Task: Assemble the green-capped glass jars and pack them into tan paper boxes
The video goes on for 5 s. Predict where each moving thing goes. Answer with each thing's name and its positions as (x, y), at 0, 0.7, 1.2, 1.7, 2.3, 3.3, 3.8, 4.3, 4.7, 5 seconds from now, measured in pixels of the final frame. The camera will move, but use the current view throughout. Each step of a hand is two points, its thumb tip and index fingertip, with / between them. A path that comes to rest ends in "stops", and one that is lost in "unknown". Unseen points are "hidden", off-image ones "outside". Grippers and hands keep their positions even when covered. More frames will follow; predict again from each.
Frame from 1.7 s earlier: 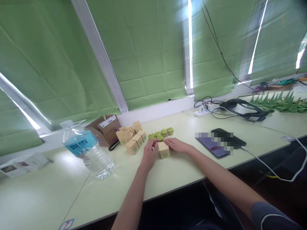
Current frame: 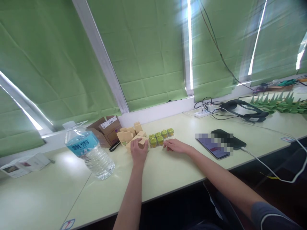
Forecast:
tan paper box with green label: (128, 137) (128, 137) (128, 137) (128, 137) (128, 137) (128, 137) (128, 135) (128, 135) (139, 136) (166, 149)
green-capped glass jar: (160, 141) (160, 141) (160, 141) (160, 141) (160, 141) (165, 144) (166, 144) (166, 143) (166, 143) (169, 136)
left hand: (146, 141)/(142, 139) (145, 144)/(146, 150) (147, 145)/(148, 149) (146, 147)/(148, 147) (158, 150)/(159, 141) (156, 147)/(160, 145) (126, 135)/(128, 130) (126, 132)/(127, 130) (145, 131)/(145, 128) (163, 143)/(166, 139)
right hand: (163, 142)/(164, 149) (164, 144)/(165, 150) (164, 146)/(165, 151) (164, 147)/(163, 146) (165, 147)/(161, 138) (163, 149)/(164, 141) (166, 150)/(163, 138) (166, 151)/(163, 138) (166, 151)/(162, 141) (166, 140)/(167, 135)

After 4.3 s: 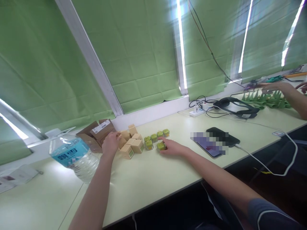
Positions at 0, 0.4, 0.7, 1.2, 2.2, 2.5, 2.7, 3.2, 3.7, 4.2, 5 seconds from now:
tan paper box with green label: (121, 140) (132, 141) (161, 152) (161, 153) (163, 154) (164, 154) (164, 154) (164, 153) stops
green-capped glass jar: (161, 146) (161, 146) (165, 138) (164, 137) (163, 138) (164, 137) (163, 139) (162, 142) (161, 143) hidden hidden
left hand: (120, 136)/(121, 134) (138, 135)/(139, 131) (158, 145)/(161, 141) (159, 152)/(156, 141) (163, 154)/(161, 147) (163, 154)/(159, 146) (163, 154)/(159, 146) (162, 153)/(157, 147) (161, 153)/(157, 147) (161, 153)/(157, 147) (160, 152)/(158, 144)
right hand: (162, 153)/(158, 140) (162, 153)/(158, 143) (162, 142)/(162, 137) (162, 141)/(162, 135) stops

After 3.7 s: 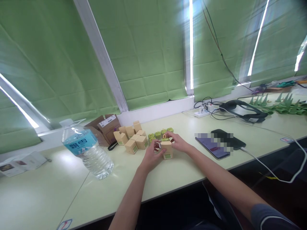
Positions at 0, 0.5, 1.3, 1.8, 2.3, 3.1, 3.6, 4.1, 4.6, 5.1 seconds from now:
left hand: (165, 149)/(161, 144) (165, 149)/(161, 143) (164, 149)/(163, 141) (161, 147)/(162, 145) (162, 149)/(162, 147) (157, 143)/(156, 146) stops
right hand: (166, 145)/(164, 139) (165, 141)/(167, 140) (165, 139)/(167, 144) (167, 142)/(165, 144) (167, 144)/(165, 146) (165, 141)/(165, 143) (165, 144)/(161, 143) (166, 139)/(162, 141) (165, 144)/(161, 145) (164, 143)/(161, 144)

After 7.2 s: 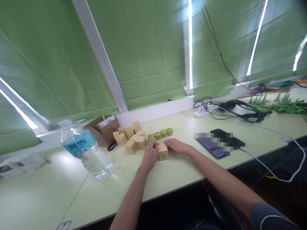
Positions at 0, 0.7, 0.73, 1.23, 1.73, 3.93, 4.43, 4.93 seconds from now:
tan paper box with green label: (163, 151) (163, 151) (163, 151) (131, 139) (117, 146) (128, 146) stops
tan paper box with green label: (120, 139) (120, 139) (120, 139) (120, 139) (120, 139) hidden (115, 124) (162, 144)
left hand: (157, 145)/(159, 147) (165, 150)/(164, 144) (165, 151)/(165, 145) (134, 139)/(127, 138) (120, 143)/(115, 142) unknown
right hand: (164, 141)/(168, 149) (164, 141)/(167, 150) (164, 141)/(167, 149) (163, 141)/(164, 149) (163, 142)/(164, 150) (163, 143)/(164, 150) (163, 144)/(164, 151) (165, 135)/(163, 140)

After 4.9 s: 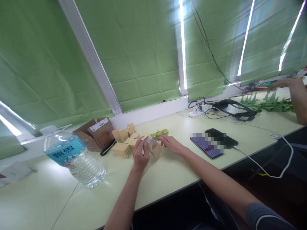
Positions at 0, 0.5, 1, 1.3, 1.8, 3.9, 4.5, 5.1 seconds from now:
tan paper box with green label: (154, 148) (156, 149) (159, 150) (160, 150) (156, 150) (155, 152) (146, 151) (152, 155)
green-capped glass jar: (148, 144) (148, 144) (148, 144) hidden hidden hidden (157, 146) (159, 142)
left hand: (143, 143)/(146, 136) (147, 146)/(151, 138) (148, 144)/(149, 139) (151, 147)/(153, 139) (151, 146)/(155, 143) (153, 145)/(153, 144) (141, 140)/(146, 139) (148, 145)/(153, 142)
right hand: (160, 137)/(158, 142) (156, 145)/(156, 141) (161, 140)/(160, 139) (160, 138)/(163, 142) (159, 141)/(159, 145) (161, 145)/(158, 145) (160, 149)/(156, 142) (160, 144)/(159, 139)

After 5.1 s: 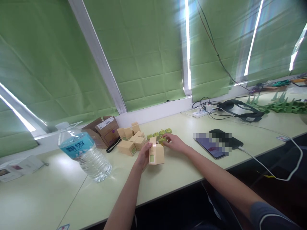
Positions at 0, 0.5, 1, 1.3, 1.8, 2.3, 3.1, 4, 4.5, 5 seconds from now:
tan paper box with green label: (156, 153) (160, 154) (161, 153) (162, 153) stops
green-capped glass jar: (162, 141) (163, 138) (163, 135) (163, 134) (161, 137) (160, 140) hidden hidden hidden hidden
left hand: (152, 143)/(156, 141) (155, 145)/(158, 140) (156, 146)/(156, 142) (158, 147)/(156, 143) (160, 150)/(157, 144) (160, 149)/(155, 143) (161, 149)/(156, 144) (156, 146)/(156, 145) stops
right hand: (163, 143)/(162, 138) (162, 141)/(162, 136) (163, 137)/(162, 132) (164, 134)/(163, 130) (162, 141)/(160, 134) (163, 144)/(160, 138) (162, 143)/(162, 144) (162, 144)/(158, 142) (164, 144)/(159, 145) (165, 138)/(163, 139)

